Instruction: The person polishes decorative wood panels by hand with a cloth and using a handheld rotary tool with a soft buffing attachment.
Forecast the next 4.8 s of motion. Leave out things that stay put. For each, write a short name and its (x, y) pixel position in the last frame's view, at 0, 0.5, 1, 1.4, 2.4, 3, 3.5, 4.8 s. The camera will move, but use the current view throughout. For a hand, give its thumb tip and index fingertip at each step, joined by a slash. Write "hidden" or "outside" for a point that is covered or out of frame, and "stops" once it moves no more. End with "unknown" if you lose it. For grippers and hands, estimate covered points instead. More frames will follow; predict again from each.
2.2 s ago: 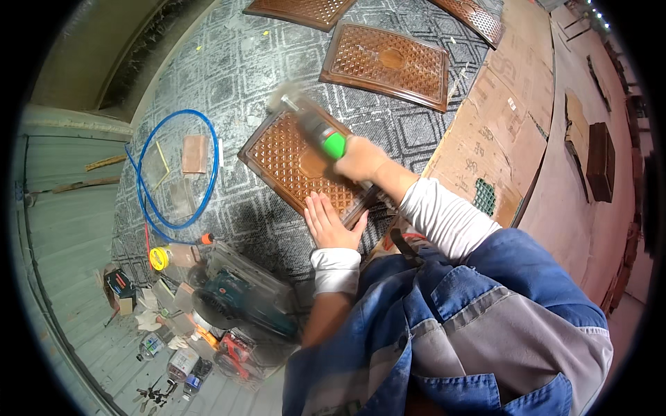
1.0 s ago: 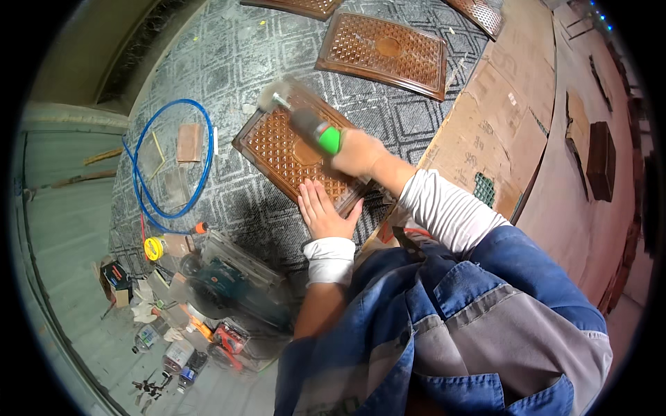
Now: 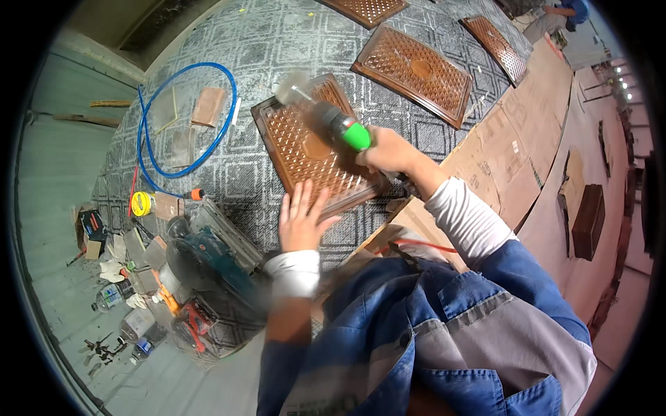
carved brown wood panel: (317, 145) (321, 148) (332, 156) (332, 157) (324, 158) (325, 161) (326, 155) (328, 154)
green rotary tool with buffing wheel: (343, 127) (355, 135) (355, 139) (353, 166) (350, 135) (348, 159) (336, 200) (349, 172)
left hand: (335, 218)/(323, 189) (299, 160)/(271, 158) (301, 167)/(281, 154) (280, 187)/(264, 181) (265, 203)/(252, 203) (265, 205)/(260, 203) (274, 214)/(258, 204) (276, 212)/(255, 200)
right hand: (362, 159)/(362, 143) (370, 170)/(377, 151) (376, 164)/(379, 143) (374, 189)/(378, 168) (374, 152)/(378, 136) (368, 183)/(372, 164) (366, 213)/(365, 194) (378, 193)/(377, 176)

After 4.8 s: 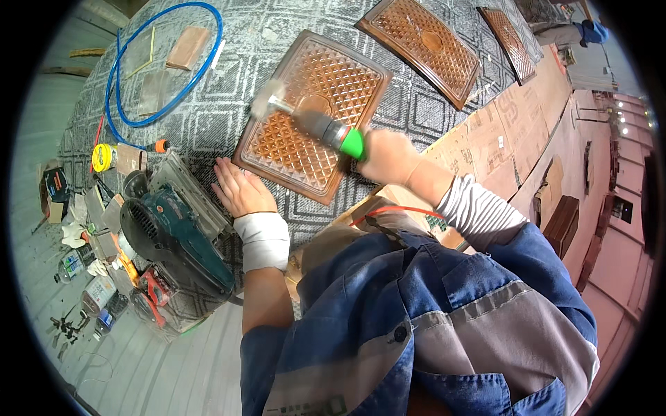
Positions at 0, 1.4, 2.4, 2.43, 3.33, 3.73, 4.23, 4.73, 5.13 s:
green rotary tool with buffing wheel: (335, 134) (422, 130) (412, 144) (414, 147) (382, 220) (385, 211) (399, 217) (407, 220) (427, 161)
left hand: (247, 172)/(226, 157) (262, 169)/(244, 146) (260, 170)/(243, 148) (260, 170)/(244, 148) (262, 168)/(247, 146) (263, 166)/(248, 145) (288, 170)/(256, 156) (285, 165)/(277, 141) (298, 121)/(272, 106)
right hand: (365, 161)/(367, 143) (438, 162)/(438, 146) (430, 177)/(429, 160) (431, 174)/(431, 157) (410, 237)/(409, 216) (403, 235)/(406, 217) (408, 250)/(411, 228) (415, 248)/(419, 229) (434, 191)/(438, 174)

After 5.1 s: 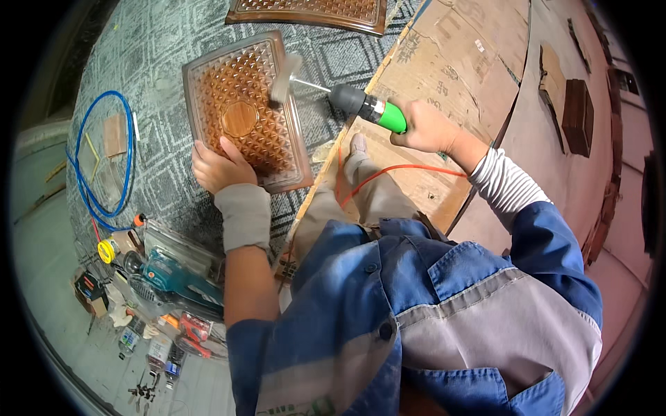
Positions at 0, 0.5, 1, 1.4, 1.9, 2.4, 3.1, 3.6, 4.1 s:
green rotary tool with buffing wheel: (371, 109) (351, 160) (348, 88) (353, 73) (351, 118) (324, 67) (258, 103) (266, 84) (262, 113)
left hand: (226, 140)/(197, 141) (210, 129)/(184, 122) (206, 131)/(184, 123) (207, 133)/(185, 124) (207, 134)/(184, 125) (209, 132)/(184, 126) (230, 166)/(204, 155) stops
right hand: (394, 138)/(391, 117) (382, 176)/(377, 154) (381, 110)/(375, 91) (380, 98)/(372, 84) (385, 136)/(374, 116) (339, 103)/(340, 86) (282, 132)/(289, 118) (286, 117)/(296, 104) (289, 140)/(300, 121)

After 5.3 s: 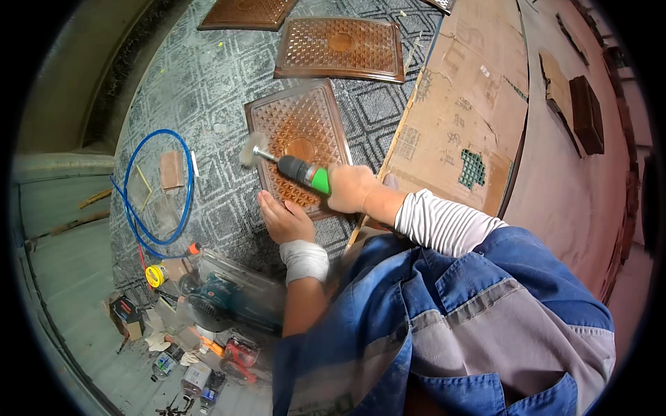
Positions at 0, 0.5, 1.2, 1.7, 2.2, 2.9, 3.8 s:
green rotary tool with buffing wheel: (306, 174) (327, 139) (337, 142) (332, 150) (333, 167) (325, 176) (336, 183)
right hand: (336, 194)/(338, 179) (349, 165)/(354, 155) (358, 169)/(362, 158) (355, 176)/(359, 162) (361, 190)/(361, 177) (355, 198)/(353, 182) (368, 203)/(368, 187)

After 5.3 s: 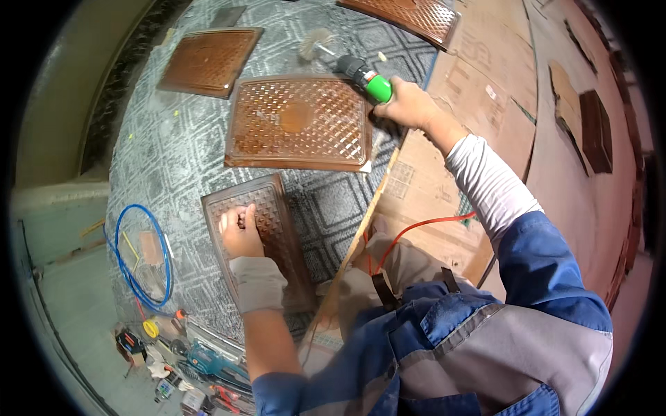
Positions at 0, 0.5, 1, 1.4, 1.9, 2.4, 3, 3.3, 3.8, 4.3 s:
green rotary tool with buffing wheel: (367, 79) (349, 46) (363, 48) stops
folded strip of sandpaper: hidden outside outside outside (254, 76) (275, 247) (279, 252) (271, 249) (261, 181) (261, 221)
left hand: (252, 206)/(246, 212) (253, 211)/(247, 218) (258, 212)/(251, 223) (259, 224)/(252, 233) (254, 210)/(248, 218) (285, 238)/(259, 222) (279, 249)/(282, 240) (273, 248)/(286, 240) (249, 230)/(222, 232) (233, 226)/(212, 227)
right hand: (376, 109)/(393, 90) (360, 59)/(375, 49) (323, 8)/(329, 10) (293, 4)/(299, 3) (281, 77)/(273, 82) (295, 236)/(289, 236) (295, 246)/(286, 231) (280, 247)/(275, 238) (267, 183)/(267, 174) (274, 226)/(270, 215)

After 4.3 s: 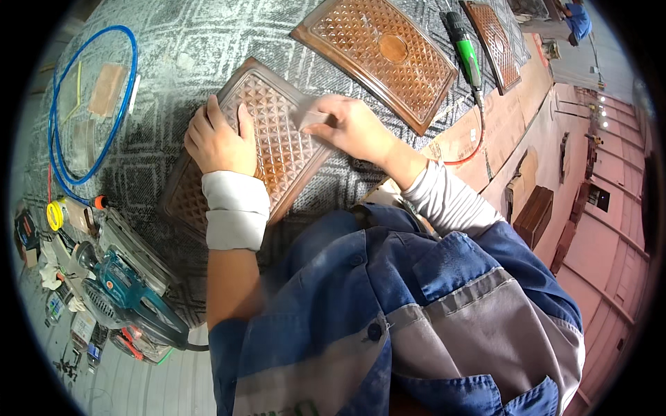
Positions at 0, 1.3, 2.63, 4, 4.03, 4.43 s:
folded strip of sandpaper: (313, 118) (299, 121) (297, 121) (314, 112) (311, 115) (302, 123)

